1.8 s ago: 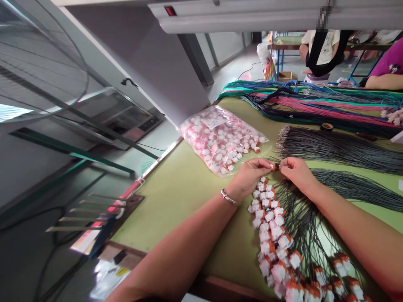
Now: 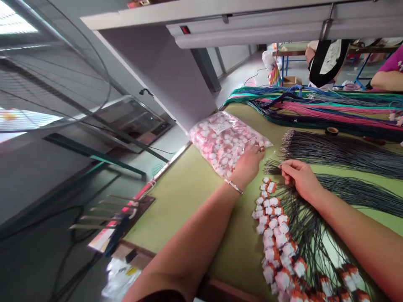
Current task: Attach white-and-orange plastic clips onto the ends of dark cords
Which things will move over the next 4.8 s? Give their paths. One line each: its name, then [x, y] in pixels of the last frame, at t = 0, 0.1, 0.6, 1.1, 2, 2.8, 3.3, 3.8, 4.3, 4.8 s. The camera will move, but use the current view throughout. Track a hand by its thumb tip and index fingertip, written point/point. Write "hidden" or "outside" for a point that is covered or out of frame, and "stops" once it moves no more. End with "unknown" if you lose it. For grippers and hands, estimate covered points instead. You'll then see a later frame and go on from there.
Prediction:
left hand: [260, 158]/[266, 157] [261, 159]/[265, 159] [260, 162]/[263, 165] [268, 161]/[271, 162] [273, 169]/[273, 166] [274, 172]/[274, 167] [279, 176]/[276, 173] [278, 173]/[276, 171] [278, 175]/[275, 172] [280, 177]/[277, 174]
right hand: [280, 167]/[280, 170] [279, 167]/[280, 171] [279, 168]/[281, 173] [280, 166]/[282, 171] [284, 170]/[284, 175] [285, 171]/[285, 175] [281, 174]/[282, 178] stops

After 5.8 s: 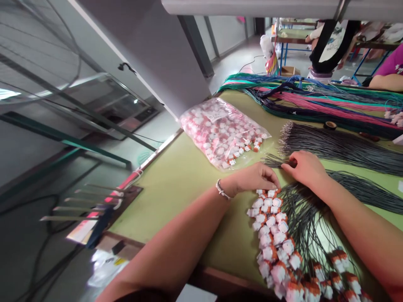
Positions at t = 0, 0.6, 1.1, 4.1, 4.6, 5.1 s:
left hand: [277, 189]/[282, 190] [287, 198]/[293, 208] [262, 153]/[262, 159] outside outside outside
right hand: [285, 165]/[291, 165] [284, 159]/[284, 158] [281, 156]/[283, 158] unknown

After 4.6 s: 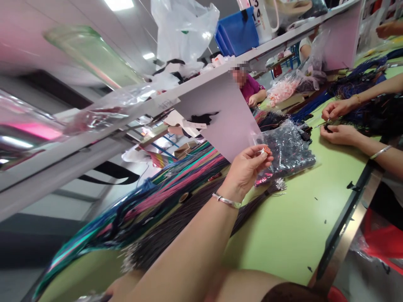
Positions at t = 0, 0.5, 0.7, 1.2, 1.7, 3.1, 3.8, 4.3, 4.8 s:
bunch of dark cords with metal tips: hidden hidden [208, 242] [153, 290] [153, 287] [148, 292] [138, 300] [144, 298] outside
white-and-orange plastic clip: [265, 152] outside outside outside outside outside outside hidden hidden
left hand: [270, 153]/[268, 149] outside/[30, 294] outside outside outside outside outside outside outside

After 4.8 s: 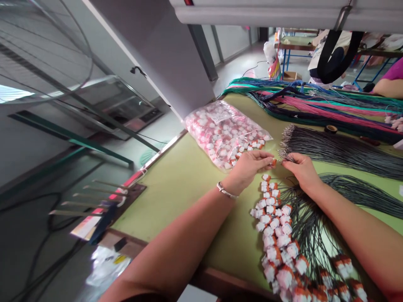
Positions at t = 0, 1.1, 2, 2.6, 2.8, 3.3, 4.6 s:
white-and-orange plastic clip: [273, 162] [274, 162] [278, 165] [279, 167] [277, 166] [268, 176] [268, 176]
left hand: [272, 158]/[272, 157] [276, 166]/[276, 162] [278, 166]/[276, 164] [281, 170]/[278, 165] [279, 167]/[278, 165] [258, 154]/[258, 155] [277, 162]/[275, 165]

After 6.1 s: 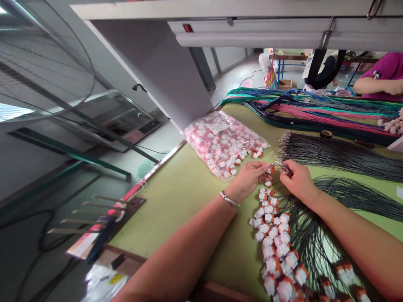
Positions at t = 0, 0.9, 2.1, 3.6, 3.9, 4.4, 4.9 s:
white-and-orange plastic clip: [270, 169] [272, 171] [266, 190] stops
left hand: [273, 165]/[271, 170] [276, 166]/[271, 173] [264, 172]/[264, 175] [276, 171]/[273, 175] [270, 165]/[269, 168] [271, 167]/[274, 168] [275, 172]/[275, 170]
right hand: [282, 174]/[280, 171] [281, 178]/[279, 175] [279, 165]/[281, 167] [277, 168]/[280, 170] [280, 168]/[282, 170] stops

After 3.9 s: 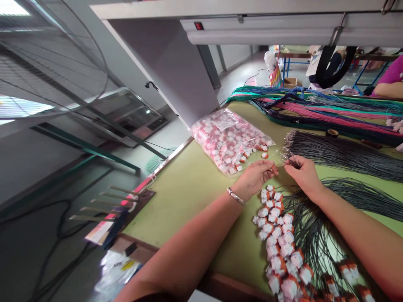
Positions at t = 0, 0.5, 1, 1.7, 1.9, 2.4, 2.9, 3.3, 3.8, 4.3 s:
white-and-orange plastic clip: [274, 169] [276, 168] [279, 167] [282, 169] [281, 169] [279, 172] [280, 170] [281, 173] [276, 180] [269, 178]
left hand: [275, 162]/[274, 166] [276, 164]/[279, 166] [280, 169]/[280, 167] [282, 171]/[283, 170] [282, 172]/[282, 172] [283, 169]/[279, 169] [282, 169]/[280, 167] [286, 170]/[281, 170] [279, 180]/[278, 181] [265, 160]/[271, 162]

